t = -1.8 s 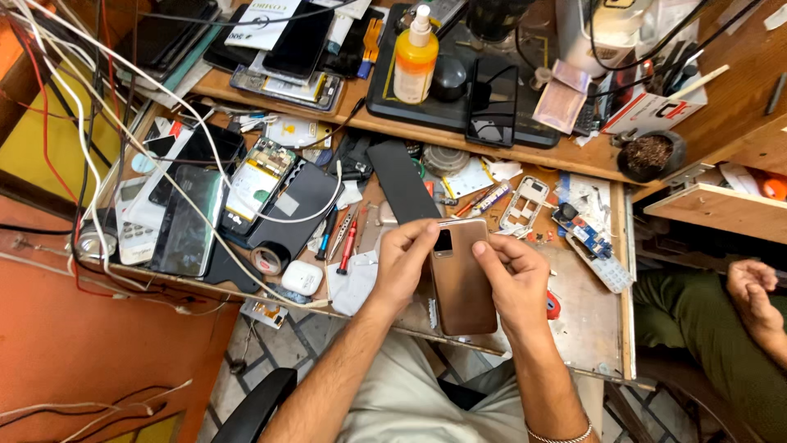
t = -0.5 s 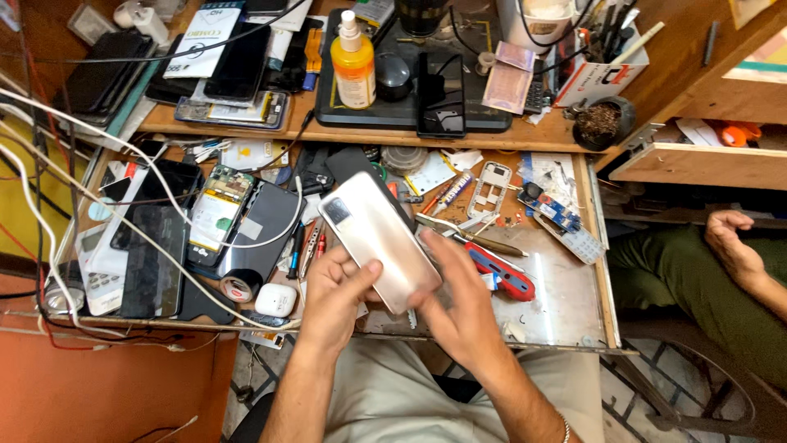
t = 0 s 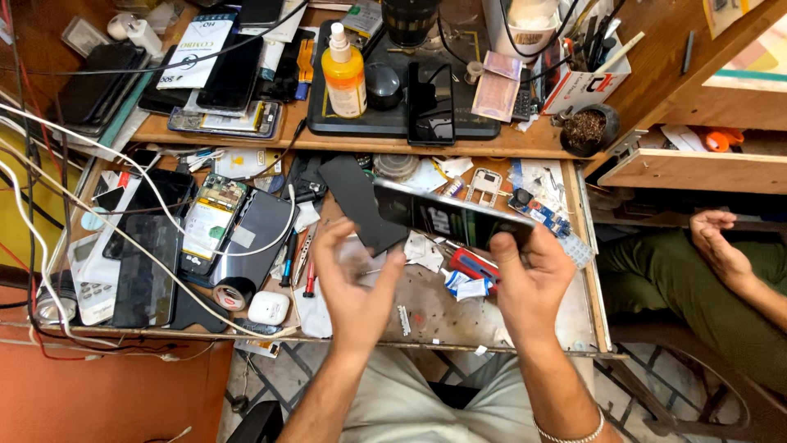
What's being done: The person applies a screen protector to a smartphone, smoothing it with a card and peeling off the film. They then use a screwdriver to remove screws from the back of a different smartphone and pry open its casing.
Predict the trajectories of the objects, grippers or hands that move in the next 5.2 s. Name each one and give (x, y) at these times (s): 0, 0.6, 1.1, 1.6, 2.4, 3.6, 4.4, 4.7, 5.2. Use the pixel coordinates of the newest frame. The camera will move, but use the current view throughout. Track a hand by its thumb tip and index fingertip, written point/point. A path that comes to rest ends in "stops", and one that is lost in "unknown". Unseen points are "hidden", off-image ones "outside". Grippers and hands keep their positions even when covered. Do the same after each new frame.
rose-gold smartphone with printed HD screen film: (453, 219) (444, 265) (437, 292) (399, 217) (410, 229) (424, 241) (444, 266) (441, 272) (416, 271)
left hand: (399, 249)/(353, 215) (445, 278)/(448, 259) (448, 298)/(452, 275) (408, 203)/(400, 180) (410, 193)/(411, 181) (429, 210)/(434, 202) (454, 239)/(466, 214) (450, 243)/(465, 225) (412, 232)/(438, 225)
right hand: (497, 236)/(495, 225) (472, 275)/(480, 257) (458, 298)/(478, 273) (517, 329)/(554, 302) (575, 237)/(586, 213) (503, 202)/(505, 200) (476, 210)/(474, 214) (479, 210)/(472, 221) (498, 220)/(488, 224)

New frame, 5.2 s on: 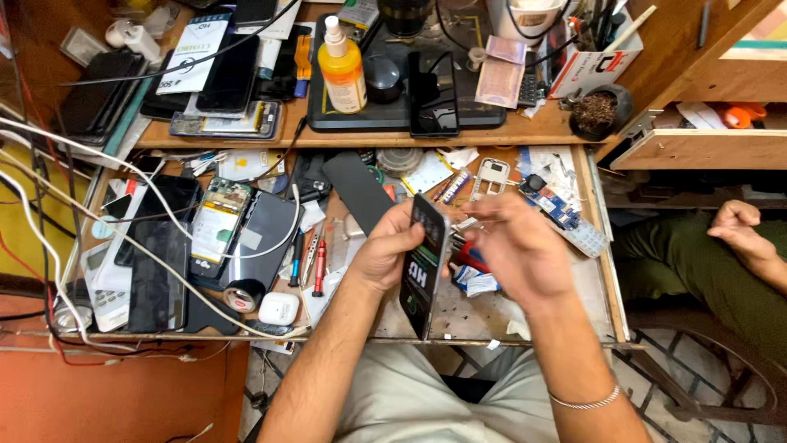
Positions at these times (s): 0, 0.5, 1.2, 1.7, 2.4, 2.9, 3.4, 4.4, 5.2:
rose-gold smartphone with printed HD screen film: (423, 266) (449, 260) (457, 246) (484, 225) (493, 209) (463, 208) (429, 199) (433, 219) (437, 210)
left hand: (417, 227)/(444, 217) (471, 239)/(471, 231) (464, 223)/(468, 217) (480, 230)/(499, 175) (483, 215)/(482, 158) (427, 202)/(413, 170) (438, 191)/(442, 178) (446, 204)/(453, 191) (452, 206)/(453, 203)
right hand: (506, 212)/(495, 216) (528, 228)/(542, 205) (660, 279)/(611, 305) (502, 233)/(500, 200) (503, 211)/(542, 186) (493, 218)/(502, 197) (572, 165)/(576, 153) (502, 196)/(512, 196) (462, 233)/(463, 231)

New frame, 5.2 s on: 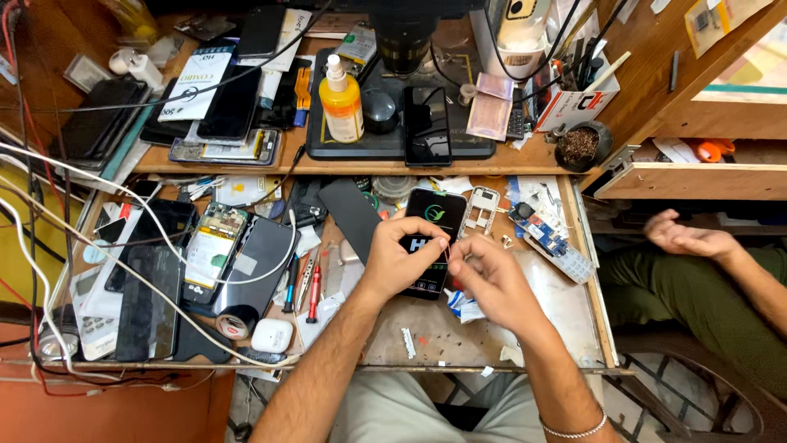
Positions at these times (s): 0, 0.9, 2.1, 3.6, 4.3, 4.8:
rose-gold smartphone with printed HD screen film: (427, 244) (456, 234) (479, 255) (471, 250) (433, 255) (451, 254)
left hand: (442, 240)/(443, 236) (452, 244)/(449, 199) (452, 259)/(471, 239) (460, 257)/(461, 233) (436, 255)/(427, 230) (449, 257)/(444, 233)
right hand: (452, 266)/(453, 264) (480, 275)/(520, 201) (579, 259)/(563, 243) (517, 259)/(523, 234) (670, 234)/(674, 211) (485, 256)/(489, 240)

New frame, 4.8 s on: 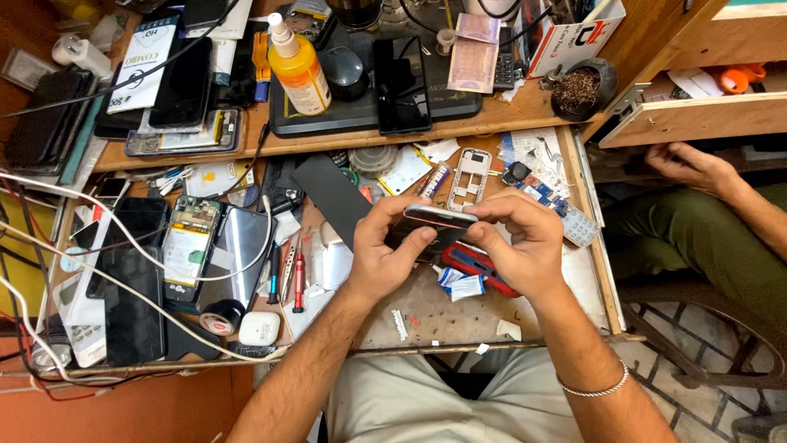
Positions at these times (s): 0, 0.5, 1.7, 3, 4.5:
rose-gold smartphone with printed HD screen film: (433, 229) (437, 217) (439, 224) (418, 210) (402, 201)
left hand: (431, 231)/(423, 206) (427, 217)/(425, 202) (423, 230)/(414, 216) (392, 199)/(388, 195) (412, 209)/(420, 192)
right hand: (469, 227)/(472, 209) (488, 206)/(487, 199) (488, 213)/(489, 199) outside (500, 160)/(502, 158)

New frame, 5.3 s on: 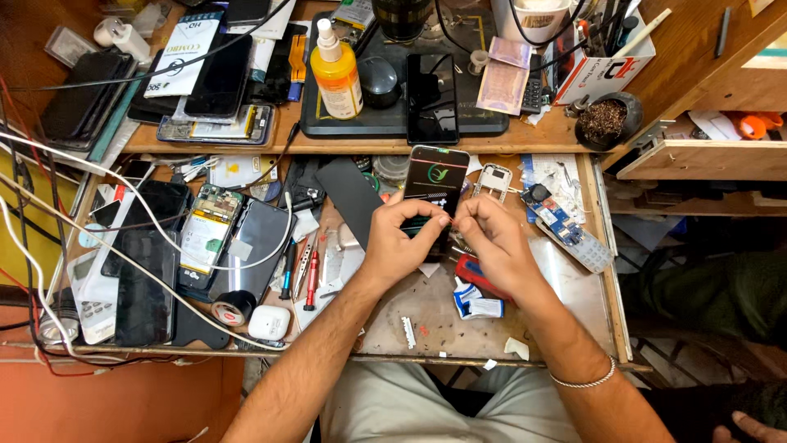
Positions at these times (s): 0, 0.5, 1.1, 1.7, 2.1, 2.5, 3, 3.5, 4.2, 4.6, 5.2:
rose-gold smartphone with printed HD screen film: (430, 201) (439, 213) (421, 196) (455, 228) (416, 194) (435, 192) (467, 221) (465, 218) (457, 205) (427, 207) (424, 195)
left hand: (441, 219)/(439, 217) (447, 221)/(443, 195) (418, 200)/(403, 166) (435, 238)/(439, 220) (421, 196)/(424, 189) (435, 202)/(425, 176) (443, 232)/(478, 219) (441, 231)/(483, 208) (446, 234)/(438, 180) (427, 208)/(411, 175) (424, 199)/(407, 167)
right hand: (459, 217)/(458, 223) (499, 218)/(497, 212) (439, 232)/(458, 177) (454, 241)/(460, 212) (515, 229)/(493, 251) (537, 175)/(521, 167) (488, 223)/(485, 205) (489, 223)/(484, 194) (457, 224)/(476, 200) (466, 196)/(472, 181) (444, 214)/(456, 189)

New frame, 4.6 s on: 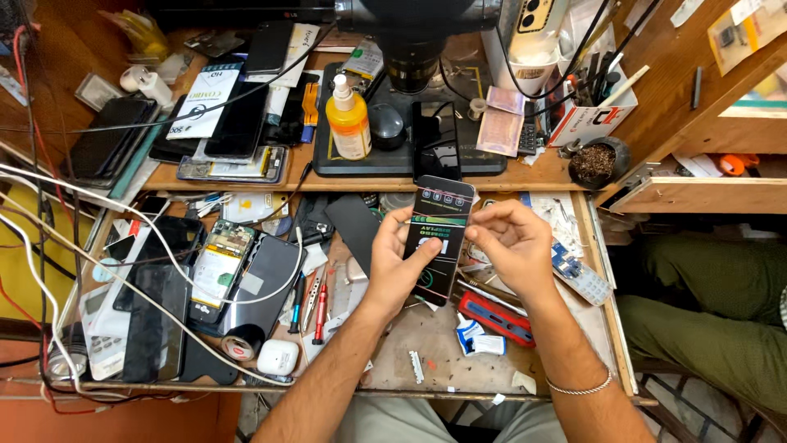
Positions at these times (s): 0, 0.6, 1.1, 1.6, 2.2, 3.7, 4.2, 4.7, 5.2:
rose-gold smartphone with printed HD screen film: (437, 240) (434, 228) (455, 235) (458, 236) (457, 232) (457, 227) (434, 226) (446, 232) (456, 234)
left hand: (437, 240)/(422, 210) (435, 232)/(418, 201) (420, 227)/(418, 208) (432, 233)/(434, 226) (430, 232)/(432, 222) (427, 236)/(433, 230) (433, 231)/(441, 216) (444, 235)/(453, 220) (448, 255)/(446, 230)
right hand: (474, 230)/(480, 217) (452, 247)/(464, 224) (471, 224)/(456, 215) (472, 223)/(461, 214) (474, 221)/(461, 209) (475, 220)/(466, 204) (471, 230)/(477, 212) (474, 237)/(476, 231) (467, 237)/(465, 218)

